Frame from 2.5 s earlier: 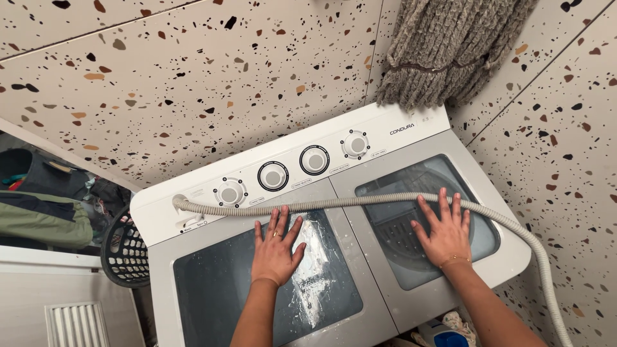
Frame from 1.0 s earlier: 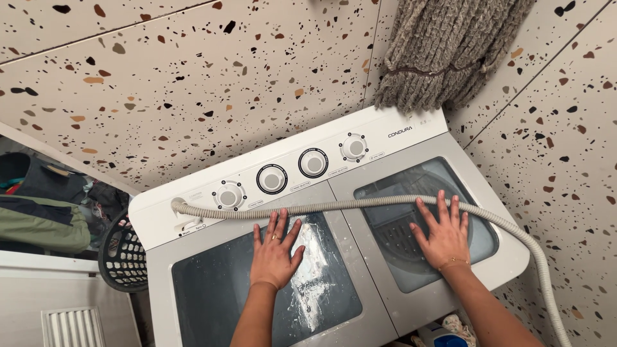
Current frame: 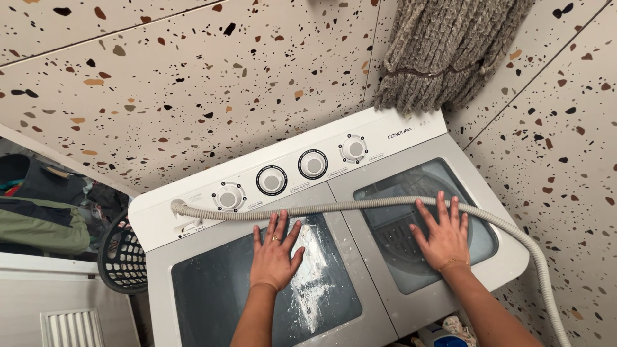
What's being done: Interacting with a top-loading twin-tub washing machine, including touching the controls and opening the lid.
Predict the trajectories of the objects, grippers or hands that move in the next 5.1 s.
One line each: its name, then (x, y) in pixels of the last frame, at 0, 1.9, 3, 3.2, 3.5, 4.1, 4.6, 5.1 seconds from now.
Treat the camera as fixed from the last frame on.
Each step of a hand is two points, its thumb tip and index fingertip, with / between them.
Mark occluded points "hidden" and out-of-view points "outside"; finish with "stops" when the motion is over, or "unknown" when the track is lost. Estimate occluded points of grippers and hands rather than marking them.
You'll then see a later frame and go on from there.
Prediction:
left hand: (303, 248)/(300, 221) (303, 249)/(300, 222) (303, 249)/(300, 223) (354, 242)/(344, 218) (511, 280)/(493, 241) outside/(608, 248) (490, 251)/(469, 207) (367, 231)/(352, 196)

